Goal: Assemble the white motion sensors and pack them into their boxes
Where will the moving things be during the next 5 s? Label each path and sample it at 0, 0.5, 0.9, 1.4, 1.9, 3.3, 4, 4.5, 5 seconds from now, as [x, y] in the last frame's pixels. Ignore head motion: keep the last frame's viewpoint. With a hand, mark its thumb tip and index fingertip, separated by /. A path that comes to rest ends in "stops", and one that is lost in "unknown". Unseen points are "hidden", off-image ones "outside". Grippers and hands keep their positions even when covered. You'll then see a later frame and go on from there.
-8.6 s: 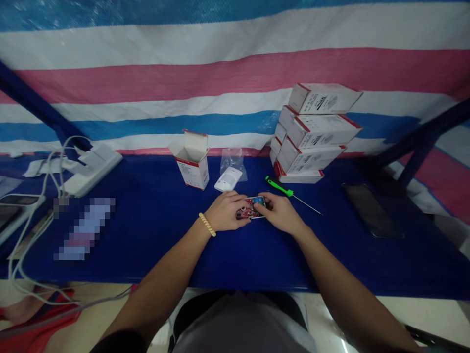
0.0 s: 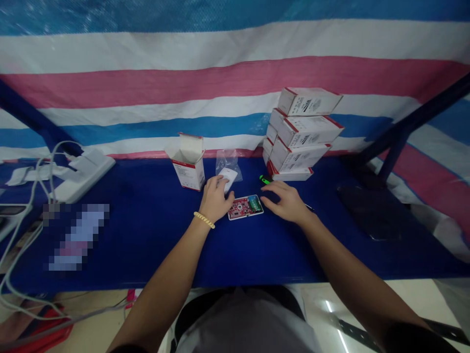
left hand: [231, 191]/[229, 180] [236, 194]/[234, 183] [248, 219]/[246, 192] [247, 218]/[246, 195] [247, 215]/[246, 195] [245, 218]/[245, 194] [245, 217]/[246, 195] [245, 219]/[246, 195] [246, 219]/[246, 190]
right hand: [263, 198]/[261, 192] [263, 187]/[260, 185] [266, 189]/[263, 187] [278, 193]/[275, 190] [371, 227]/[387, 218] [382, 231]/[391, 226] [365, 226]/[379, 212] [358, 220]/[374, 206] [317, 214]/[321, 204]

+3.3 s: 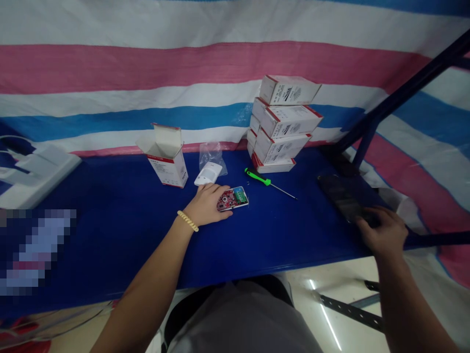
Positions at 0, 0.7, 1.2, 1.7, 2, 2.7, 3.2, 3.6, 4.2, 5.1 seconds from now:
left hand: [230, 213]/[230, 189] [230, 212]/[231, 189] [230, 214]/[230, 189] [232, 214]/[230, 184] [224, 202]/[223, 188] [210, 187]/[204, 195] [212, 184]/[206, 175] [207, 182]/[205, 175] [207, 183]/[204, 176] [214, 185]/[200, 174]
right hand: [355, 214]/[362, 210] [341, 211]/[352, 197] [335, 206]/[348, 192] [299, 203]/[303, 193] [239, 190]/[236, 185] [253, 176]/[249, 173] [258, 178]/[254, 178] [349, 218]/[362, 209] [343, 216]/[353, 207] [238, 185]/[235, 185]

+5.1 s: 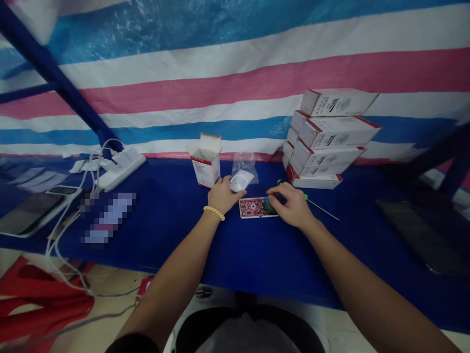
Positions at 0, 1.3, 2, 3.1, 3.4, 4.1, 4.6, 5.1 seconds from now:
left hand: [244, 192]/[232, 179] [240, 189]/[235, 178] [262, 218]/[264, 210] [263, 217]/[271, 206] [264, 217]/[271, 206] [270, 201]/[265, 196] [272, 205]/[272, 203] [267, 203]/[262, 204]
right hand: [269, 193]/[266, 193] [283, 192]/[279, 193] [282, 194]/[278, 194] [273, 191]/[270, 192] [273, 191]/[270, 192] [265, 194]/[267, 199] [266, 204]/[270, 206] [264, 200]/[270, 204]

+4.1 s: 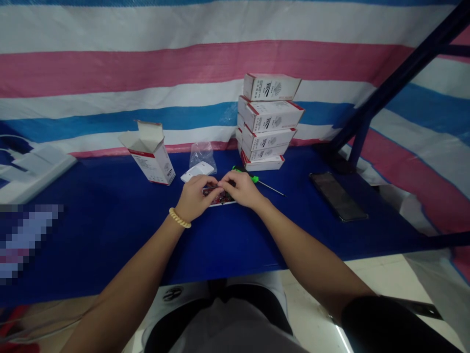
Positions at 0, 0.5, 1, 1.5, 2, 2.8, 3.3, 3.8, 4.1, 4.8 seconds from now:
green and black screwdriver: [255, 178] [255, 178] [255, 178] [255, 178] [242, 172] [243, 167] [243, 171] [264, 180] [253, 170] [254, 169]
left hand: [222, 188]/[217, 184] [222, 191]/[222, 190] [218, 190]/[215, 193] [204, 186]/[209, 185] [204, 185]/[207, 185] [206, 185]/[207, 184] [206, 187]/[209, 188] [208, 185]/[210, 182] [209, 185]/[211, 178] [210, 187]/[212, 184]
right hand: [217, 182]/[221, 187] [215, 192]/[222, 193] [215, 188]/[223, 191] [215, 201]/[220, 189] [243, 171]/[244, 168] [240, 170]/[239, 160] [234, 175]/[233, 168] [247, 175]/[256, 178] [246, 159]/[247, 171] [250, 156]/[253, 168]

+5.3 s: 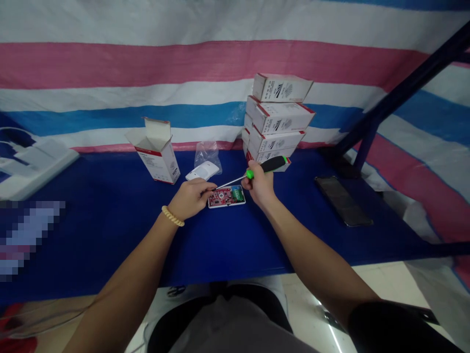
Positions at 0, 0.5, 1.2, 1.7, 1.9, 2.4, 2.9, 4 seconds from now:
green and black screwdriver: [256, 171] [252, 168] [228, 147] [221, 153] [220, 153] [218, 154] [209, 156] [206, 167]
right hand: [247, 158]/[253, 169] [245, 157]/[247, 167] [214, 147]/[231, 159] [210, 155]/[226, 165] [209, 156]/[226, 165] [208, 157]/[225, 166] [201, 160]/[215, 163] [203, 150]/[212, 143]

